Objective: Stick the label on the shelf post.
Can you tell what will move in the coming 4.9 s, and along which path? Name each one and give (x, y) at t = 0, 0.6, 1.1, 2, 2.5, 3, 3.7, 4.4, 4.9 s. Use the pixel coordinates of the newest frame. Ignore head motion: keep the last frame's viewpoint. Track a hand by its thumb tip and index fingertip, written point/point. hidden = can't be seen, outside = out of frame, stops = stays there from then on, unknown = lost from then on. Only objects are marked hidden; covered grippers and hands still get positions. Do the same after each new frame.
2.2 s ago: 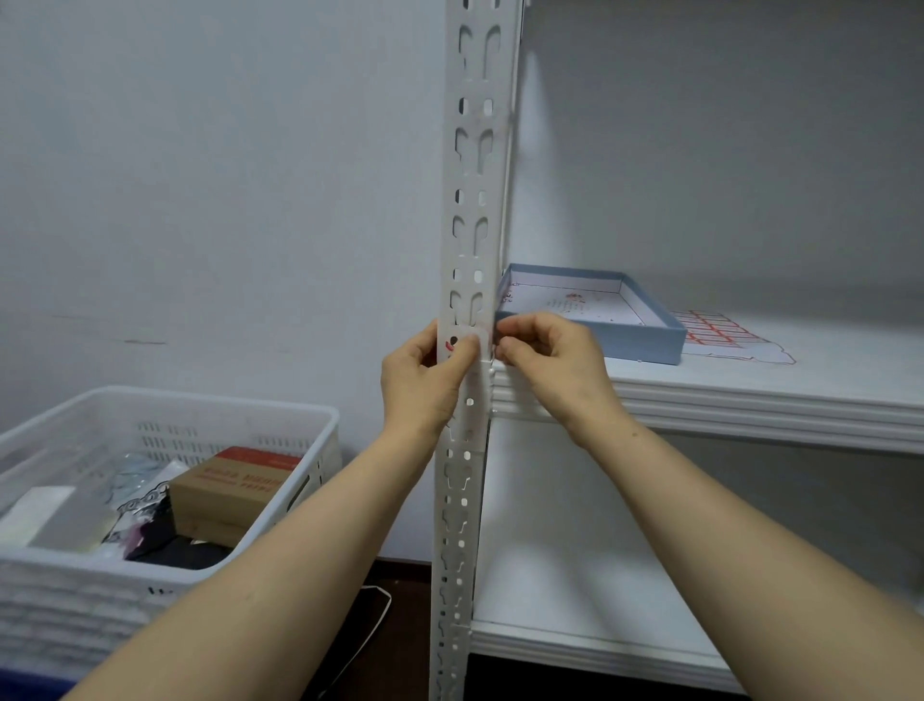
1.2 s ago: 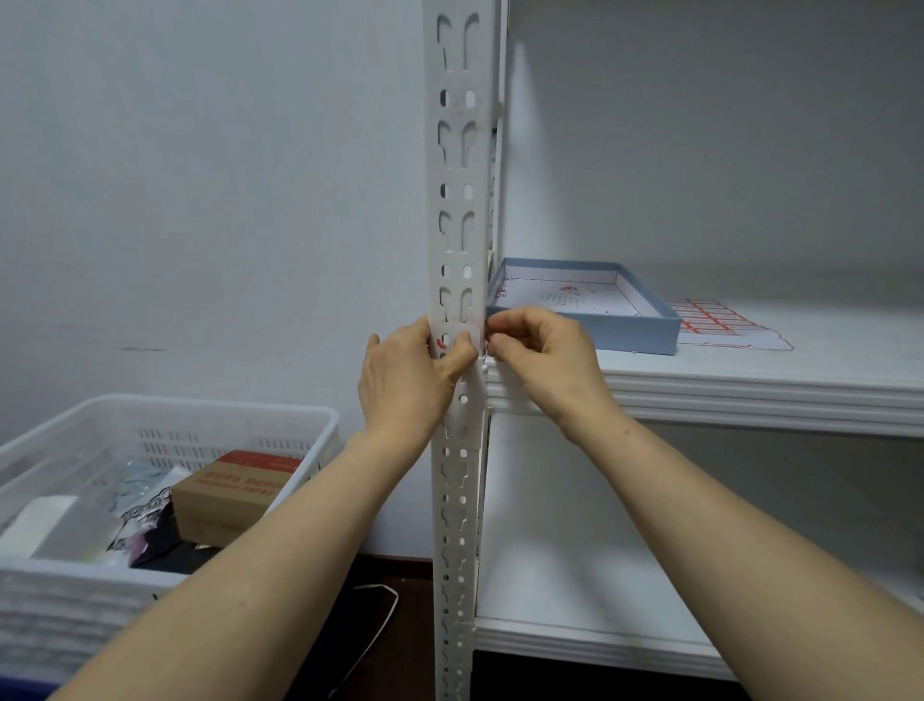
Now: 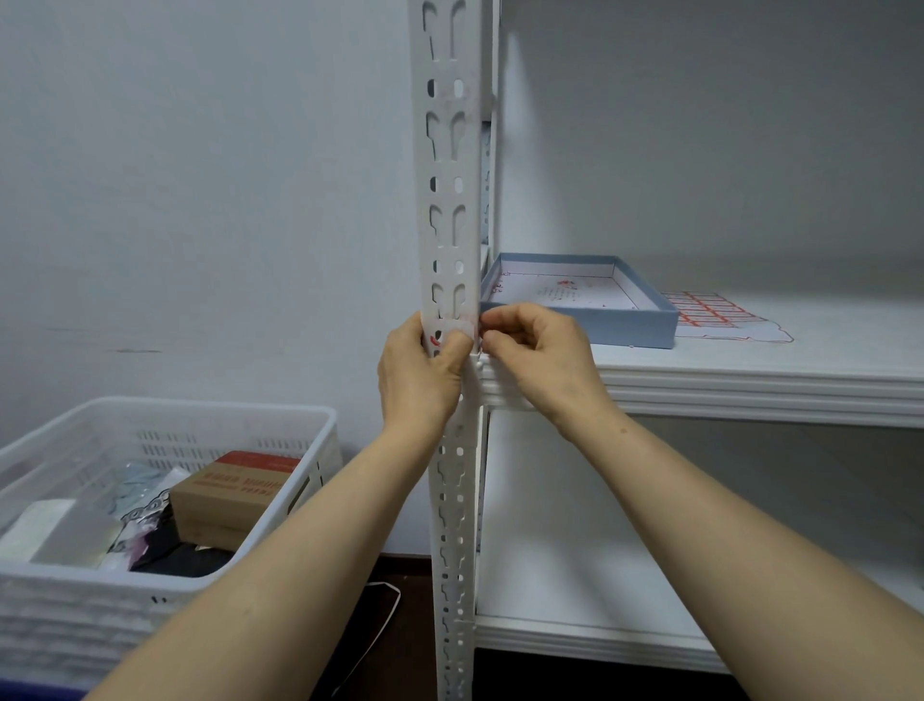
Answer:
left hand: (458, 335)/(454, 353) (453, 330)/(463, 334) (454, 332)/(466, 322) (451, 333)/(467, 316) (448, 340)/(466, 313) (454, 333)/(467, 330) (451, 334)/(470, 323) (462, 335)/(445, 343) (454, 334)/(447, 349)

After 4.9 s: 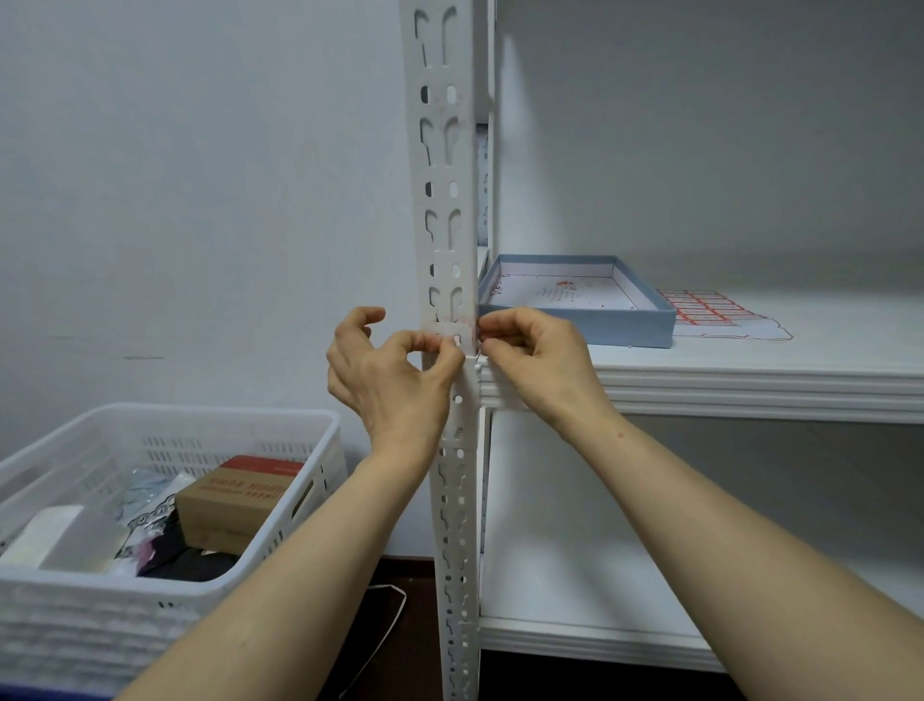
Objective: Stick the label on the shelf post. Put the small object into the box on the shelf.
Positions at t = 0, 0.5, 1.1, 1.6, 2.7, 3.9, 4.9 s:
small red and white label scrap: (442, 340) (433, 344) (598, 283) hidden hidden hidden hidden
left hand: (452, 337)/(445, 352) (443, 345)/(440, 357) (589, 271)/(598, 288) (605, 226)/(624, 246) (568, 256)/(574, 262) (418, 339)/(460, 341) (419, 342)/(456, 343)
right hand: (489, 337)/(474, 320) (488, 336)/(476, 319) (598, 296)/(591, 258) (628, 230)/(629, 231) (618, 276)/(609, 256) (415, 345)/(461, 282) (425, 344)/(455, 293)

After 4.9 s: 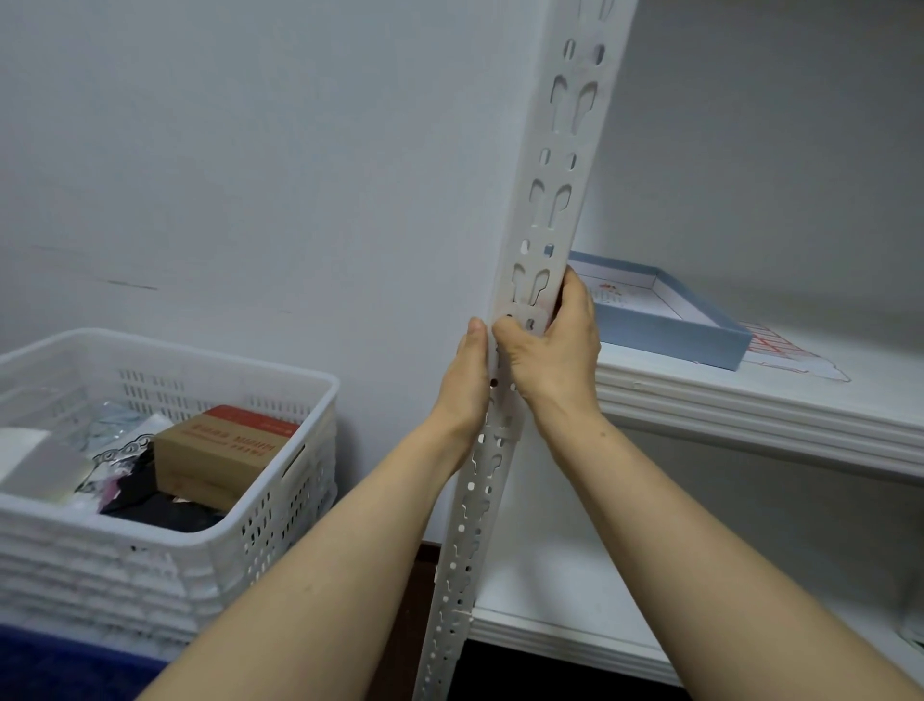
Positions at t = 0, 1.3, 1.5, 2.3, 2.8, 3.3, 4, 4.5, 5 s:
tiny red label scrap: hidden hidden hidden hidden hidden hidden (581, 284) (698, 260) (776, 254)
left hand: (479, 320)/(510, 328) (481, 323)/(518, 329) (480, 322)/(518, 329) (482, 315)/(503, 329) (481, 321)/(516, 334) (477, 320)/(498, 327) (474, 321)/(490, 325) (680, 265)/(675, 256) (769, 247)/(776, 254)
right hand: (496, 323)/(529, 276) (491, 316)/(541, 272) (496, 313)/(547, 267) (513, 307)/(521, 327) (504, 294)/(513, 306) (514, 300)/(521, 316) (586, 274)/(591, 293) (736, 240)/(708, 267) (791, 227)/(759, 261)

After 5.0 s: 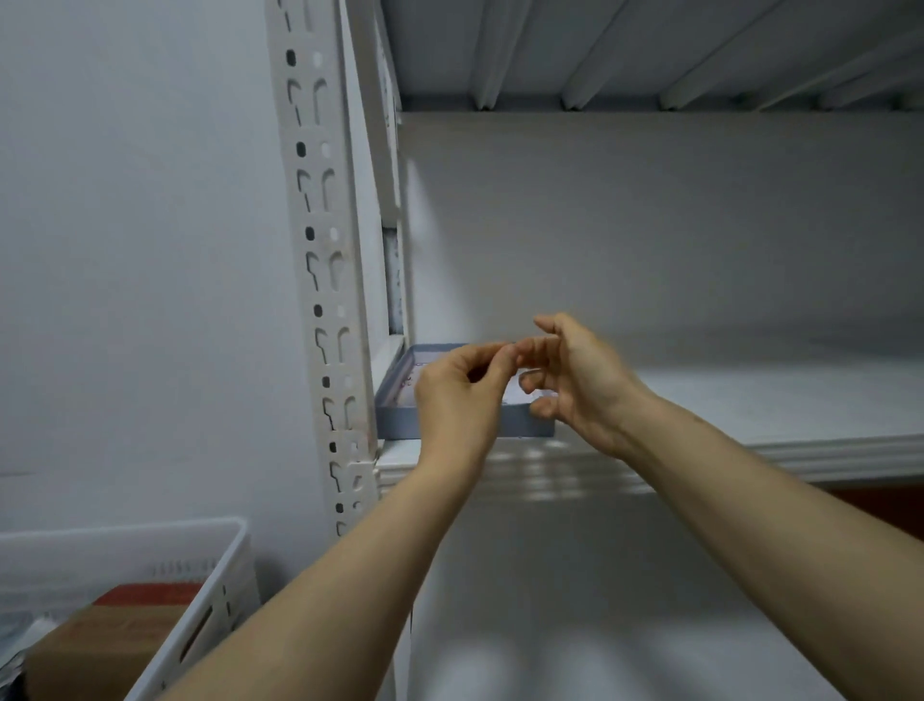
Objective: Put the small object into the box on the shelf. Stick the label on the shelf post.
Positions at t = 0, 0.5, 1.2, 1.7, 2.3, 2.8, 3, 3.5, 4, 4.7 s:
tiny red label scrap: (517, 348) (510, 342) (498, 345) hidden hidden hidden hidden hidden hidden hidden
left hand: (513, 343)/(523, 346) (487, 348)/(510, 355) (484, 339)/(504, 350) (464, 344)/(477, 351) (450, 348)/(463, 355) (445, 345)/(458, 357) (464, 348)/(483, 351) (305, 437)/(308, 417) (314, 402)/(379, 413) (313, 404)/(377, 414)
right hand: (531, 322)/(512, 354) (502, 346)/(504, 327) (502, 339)/(505, 341) (506, 334)/(523, 357) (499, 371)/(493, 363) (484, 355)/(485, 357) (476, 351)/(471, 358) (397, 439)/(395, 416) (362, 442)/(363, 448) (355, 437)/(365, 460)

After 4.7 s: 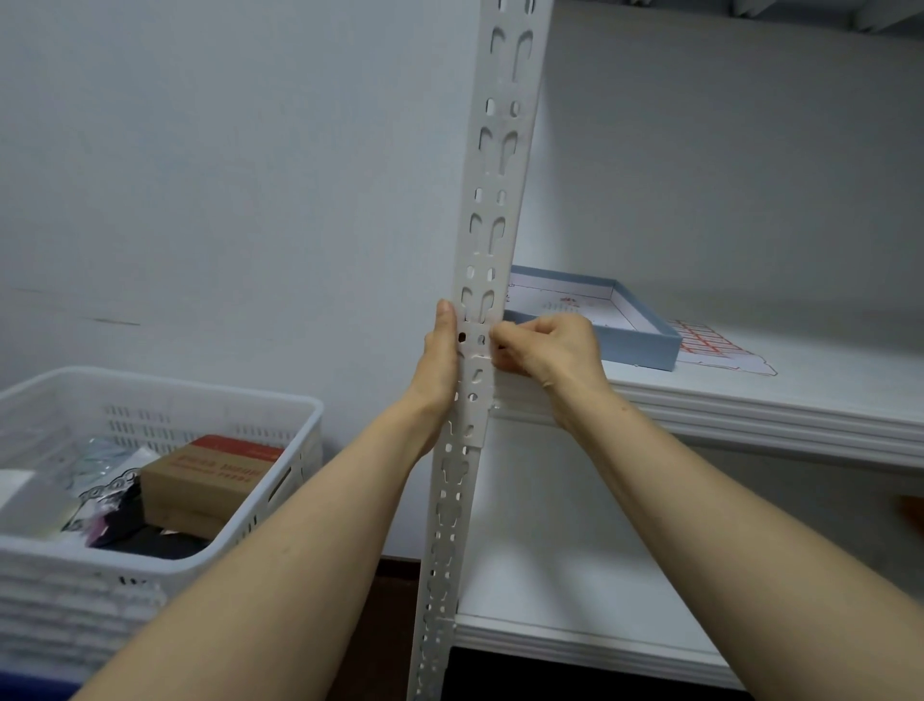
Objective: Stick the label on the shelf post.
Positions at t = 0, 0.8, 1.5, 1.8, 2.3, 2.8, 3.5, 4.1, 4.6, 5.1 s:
left hand: (449, 292)/(494, 317) (442, 298)/(486, 321) (492, 330)/(479, 336) (497, 332)/(477, 333) (503, 342)/(475, 333) (490, 336)/(471, 330) (479, 321)/(477, 340) (482, 318)/(452, 366) (468, 330)/(480, 342) (477, 326)/(483, 336)
right hand: (483, 331)/(492, 354) (488, 344)/(491, 353) (501, 360)/(495, 353) (501, 358)/(495, 350) (506, 360)/(498, 346) (507, 355)/(498, 350) stops

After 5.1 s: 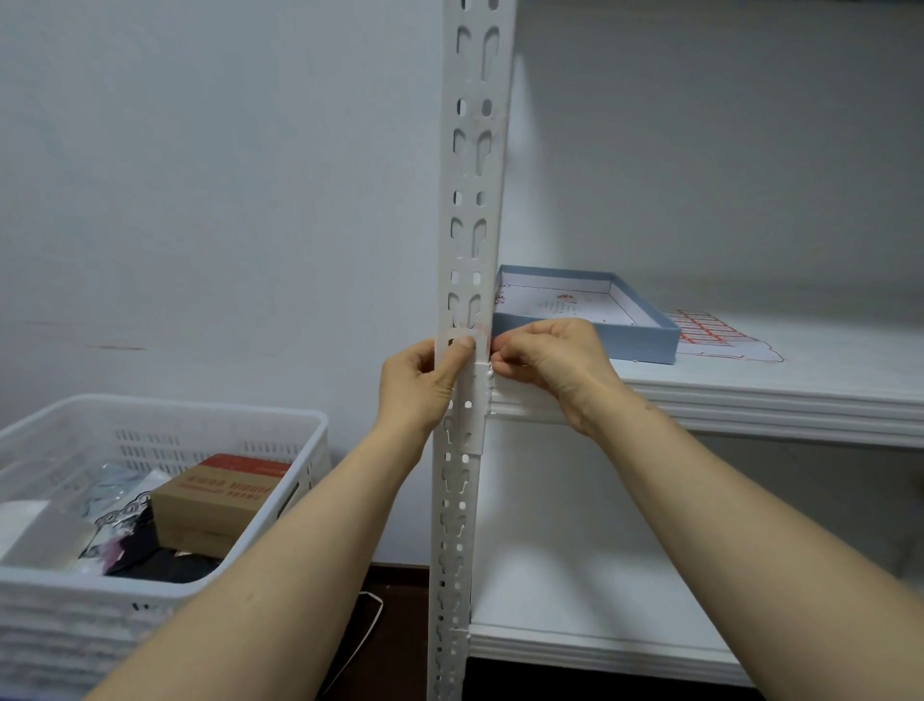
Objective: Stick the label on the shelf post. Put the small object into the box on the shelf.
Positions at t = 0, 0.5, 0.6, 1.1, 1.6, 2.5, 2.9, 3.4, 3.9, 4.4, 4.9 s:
left hand: (467, 332)/(474, 342) (476, 329)/(480, 350) (474, 331)/(478, 351) (472, 346)/(475, 343) (475, 345)/(475, 343) (475, 341)/(479, 341) (443, 314)/(470, 348) (574, 260)/(585, 284) (585, 275)/(579, 292) (588, 286)/(574, 296) (599, 288)/(599, 277)
right hand: (497, 355)/(489, 353) (497, 353)/(490, 352) (496, 355)/(489, 355) (497, 356)/(489, 353) (496, 357)/(488, 355) (496, 356)/(490, 353) (498, 353)/(488, 352) (621, 271)/(609, 265) (604, 279)/(606, 277) (607, 265)/(640, 284) (618, 275)/(639, 295)

